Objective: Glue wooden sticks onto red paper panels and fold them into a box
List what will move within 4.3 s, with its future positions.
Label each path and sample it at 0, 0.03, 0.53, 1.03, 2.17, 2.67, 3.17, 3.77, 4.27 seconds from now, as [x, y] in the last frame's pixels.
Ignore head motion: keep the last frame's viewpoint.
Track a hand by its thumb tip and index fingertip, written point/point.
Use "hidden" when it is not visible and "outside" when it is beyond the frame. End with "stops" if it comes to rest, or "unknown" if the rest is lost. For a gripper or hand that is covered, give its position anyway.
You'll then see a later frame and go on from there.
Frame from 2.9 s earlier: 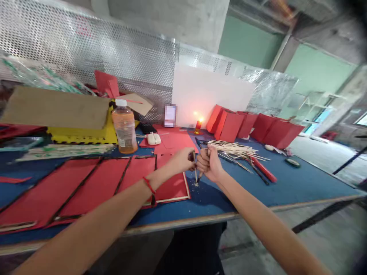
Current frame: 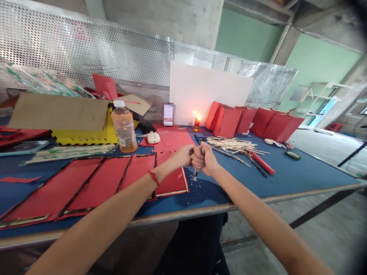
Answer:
right hand: [199, 140]/[204, 159] [199, 139]/[204, 158] [202, 137]/[205, 157] [208, 141]/[212, 159] [201, 152]/[207, 166] [196, 154]/[202, 168] [202, 141]/[206, 159] [205, 142]/[209, 160] [202, 144]/[207, 162]

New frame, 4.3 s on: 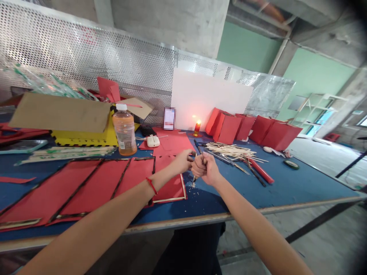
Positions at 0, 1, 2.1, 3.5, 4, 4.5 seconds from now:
thin wooden stick: [194, 173] hidden [193, 171] [192, 178] [194, 168] [193, 162]
left hand: [192, 165]/[196, 160] [193, 159]/[192, 160] [189, 165]/[192, 160] [192, 160]/[193, 156] [194, 165]/[194, 155] [190, 159]/[193, 151]
right hand: [202, 151]/[206, 168] [192, 161]/[199, 174] [205, 146]/[208, 164] [195, 151]/[202, 167] [208, 143]/[211, 162] [200, 151]/[205, 165]

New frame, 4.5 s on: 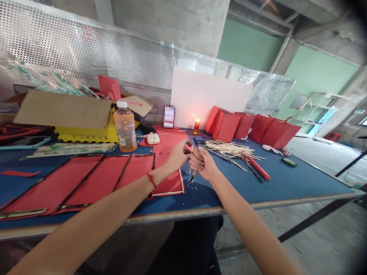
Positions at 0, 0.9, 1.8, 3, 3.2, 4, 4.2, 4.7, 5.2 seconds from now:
slim craft knife: [194, 173] [194, 173] [195, 169] [193, 170] [194, 166] [194, 170] [198, 166] [194, 163] [192, 167]
left hand: [189, 155]/[192, 148] [187, 155]/[192, 150] [188, 154]/[191, 147] [186, 153]/[191, 147] [187, 154]/[191, 147] [188, 153]/[191, 146] [190, 152]/[190, 144] [189, 150]/[186, 143] [186, 151]/[189, 146]
right hand: [197, 147]/[203, 161] [189, 146]/[199, 158] [195, 142]/[202, 155] [193, 141]/[199, 156] [196, 141]/[200, 155] [193, 143]/[200, 156] [201, 139]/[206, 153] [202, 139]/[203, 153] [195, 142]/[198, 155]

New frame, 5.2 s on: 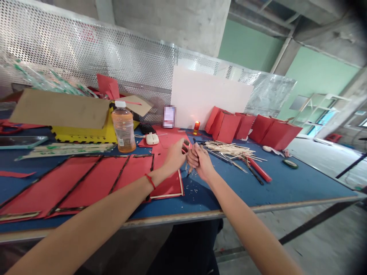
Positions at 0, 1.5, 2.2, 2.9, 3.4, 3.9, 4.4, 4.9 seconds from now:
right hand: [195, 143]/[197, 156] [196, 142]/[202, 156] [193, 148]/[195, 162] [188, 150]/[194, 162] [190, 150]/[195, 161] [191, 147]/[196, 160] [194, 141]/[197, 155] [198, 139]/[199, 151]

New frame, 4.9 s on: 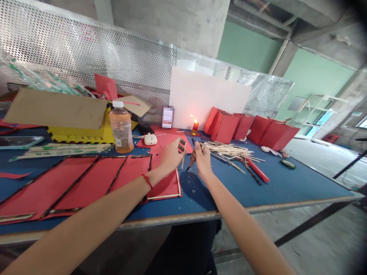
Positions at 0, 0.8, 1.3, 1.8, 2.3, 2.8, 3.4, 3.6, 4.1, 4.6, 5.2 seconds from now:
slim craft knife: [192, 163] [198, 183] [203, 191] [201, 188] [199, 187] [198, 185] [209, 186] [212, 183] [208, 184] [213, 178] [196, 163]
left hand: [186, 152]/[185, 145] [186, 153]/[186, 147] [186, 154]/[187, 147] [186, 154]/[186, 147] [186, 154]/[187, 149] [186, 152]/[186, 147] [189, 155]/[187, 148] [190, 155]/[187, 148] stops
right hand: [196, 140]/[197, 152] [192, 187]/[188, 185] [199, 199]/[190, 185] [197, 195]/[189, 180] [196, 194]/[189, 179] [196, 189]/[188, 175] [208, 186]/[199, 176] [210, 185]/[201, 176] [207, 187]/[198, 176] [209, 175]/[208, 180] [188, 148]/[196, 160]

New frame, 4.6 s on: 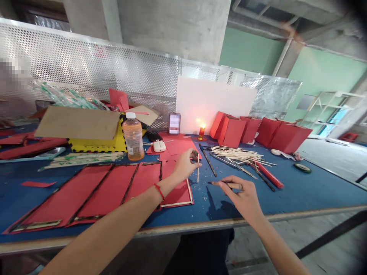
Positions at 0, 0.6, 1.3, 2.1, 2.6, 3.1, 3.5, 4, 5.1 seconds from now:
slim craft knife: [225, 185] [207, 169] [202, 165] [198, 166] stops
right hand: [220, 181]/[220, 186] [199, 155]/[207, 166] [202, 146]/[199, 156] [202, 145]/[201, 158] [203, 141]/[202, 155] [201, 141]/[202, 155] [203, 140]/[204, 155] [202, 140]/[205, 155] [201, 142]/[203, 157]

